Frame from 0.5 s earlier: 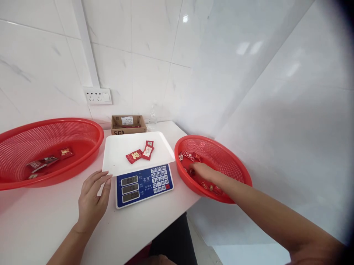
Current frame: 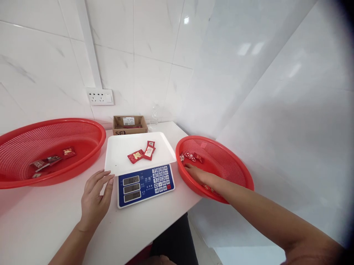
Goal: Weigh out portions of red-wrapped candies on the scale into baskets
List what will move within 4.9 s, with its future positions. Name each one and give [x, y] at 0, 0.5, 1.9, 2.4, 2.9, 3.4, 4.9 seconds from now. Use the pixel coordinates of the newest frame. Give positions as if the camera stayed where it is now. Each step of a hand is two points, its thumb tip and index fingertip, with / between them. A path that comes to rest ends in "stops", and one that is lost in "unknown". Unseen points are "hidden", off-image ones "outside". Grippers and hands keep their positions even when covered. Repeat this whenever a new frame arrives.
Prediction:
red candy packet with gold label: [136, 156] [136, 156] [136, 156] [136, 156] [136, 156] [136, 156] [118, 153]
red candy packet with white patterned label: hidden hidden [137, 147] [137, 147] [137, 147] [137, 147] [126, 143]
left hand: [111, 181]/[114, 176] [109, 182]/[113, 176] [108, 182]/[111, 176] [107, 181]/[111, 176] [107, 179]/[108, 173] [115, 173]/[117, 167] [143, 156]/[146, 152]

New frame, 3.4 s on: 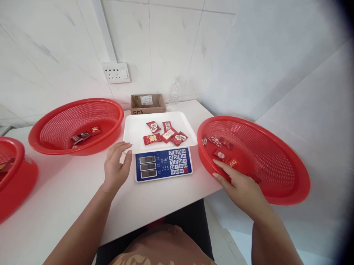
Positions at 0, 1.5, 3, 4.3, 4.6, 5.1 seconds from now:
red candy packet with gold label: [152, 138] [133, 132] [137, 133] stops
red candy packet with white rectangular label: [169, 135] [159, 134] [151, 132] stops
red candy packet with white patterned label: [154, 127] [142, 122] stops
red candy packet with black lettering: [179, 138] hidden [164, 207] [143, 191] stops
small orange-red candy: [233, 163] [233, 163] [233, 163] [230, 157] [229, 156] [228, 152]
left hand: [130, 152]/[132, 146] [158, 136]/[162, 133] [164, 214]/[163, 207] [142, 190]/[148, 188] [143, 190]/[149, 187] [144, 191]/[151, 185]
right hand: [217, 171]/[215, 161] [215, 171]/[211, 161] [163, 207]/[175, 217] [233, 155]/[233, 156] [234, 158]/[235, 158] [235, 165]/[234, 163]

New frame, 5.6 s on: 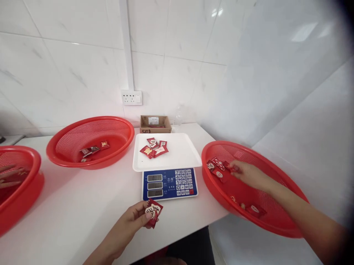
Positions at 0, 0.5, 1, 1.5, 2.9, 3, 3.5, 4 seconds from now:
red candy packet with gold label: [147, 151] [147, 151] [147, 151] [158, 151] [160, 153] stops
red candy packet with white patterned label: [153, 142] [153, 142] [153, 142] [161, 142] stops
red candy packet with black lettering: [153, 213] [144, 217] [140, 216] [142, 216] [168, 227] [170, 234] [182, 235] [182, 234]
small orange-red candy: [232, 169] [164, 157] [169, 154] stops
left hand: [154, 210]/[158, 210] [146, 215]/[151, 215] [140, 214]/[146, 215] [142, 215]/[147, 217] [168, 229]/[166, 229] [177, 237]/[171, 232] [180, 234]/[174, 254] [176, 231]/[174, 249]
right hand: [232, 170]/[230, 171] [167, 156]/[161, 146] [157, 148]/[152, 144] [159, 160]/[156, 145] [167, 233]/[170, 234] [170, 228]/[173, 242] [182, 236]/[178, 244] [176, 227]/[172, 246]

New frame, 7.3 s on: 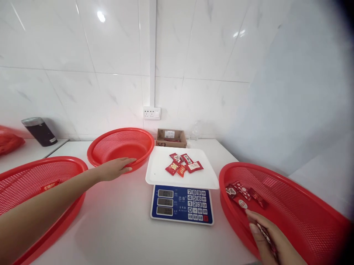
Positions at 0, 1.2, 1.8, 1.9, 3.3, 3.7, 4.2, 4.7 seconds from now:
red candy packet with white rectangular label: [194, 166] [194, 166] [194, 166] [194, 166] [184, 158] hidden hidden hidden
red candy packet with black lettering: [265, 237] [246, 227] [246, 227] [246, 227] [244, 229] [246, 221] [181, 172] [171, 171]
left hand: [134, 167]/[136, 159] [185, 167]/[181, 163] [178, 160]/[173, 162] [171, 153]/[167, 156] [185, 161]/[181, 154] [146, 146]/[140, 136] [150, 181]/[150, 172] [151, 182]/[151, 174]
right hand: [251, 227]/[245, 214] [240, 220]/[233, 208] [240, 221]/[233, 208] [241, 221]/[233, 208] [240, 225]/[231, 208] [241, 219]/[237, 207] [194, 172]/[199, 156] [243, 202]/[250, 181]

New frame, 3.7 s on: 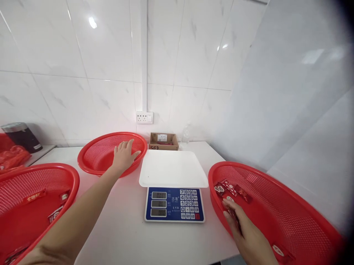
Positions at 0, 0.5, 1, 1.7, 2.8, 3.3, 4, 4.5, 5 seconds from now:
red candy packet with black lettering: [232, 215] [174, 174] [163, 170] stops
handful of red candy packets: [235, 190] [235, 190] [235, 190] [233, 192] [176, 165] [176, 161] stops
red candy packet with round label: [279, 252] [279, 252] [279, 252] [279, 252] [279, 252] [279, 252] [242, 205] [220, 178] [173, 170]
left hand: [138, 150]/[133, 140] [143, 183]/[143, 175] [145, 185]/[144, 177] [144, 185]/[144, 178] [140, 183]/[142, 177] [138, 181]/[140, 175] stops
right hand: [227, 213]/[223, 203] [184, 172]/[189, 157] [229, 198]/[235, 179] [226, 191]/[226, 189] [179, 155]/[179, 150] [217, 183]/[212, 175] unknown

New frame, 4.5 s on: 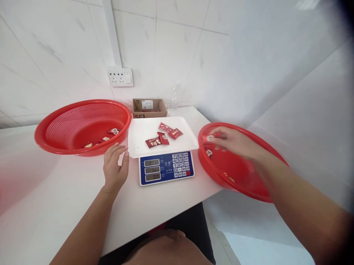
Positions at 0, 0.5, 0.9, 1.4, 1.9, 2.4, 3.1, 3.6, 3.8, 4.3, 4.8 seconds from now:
red plastic basket: [243, 163] [243, 163] [243, 163] [243, 163] [244, 160] [321, 150] [259, 154] [256, 160] [256, 160] [251, 168] [249, 168]
red candy packet with round label: [211, 138] [163, 138] [167, 138] stops
right hand: [208, 138]/[209, 138] [156, 143]/[159, 126] [163, 127]/[163, 121] unknown

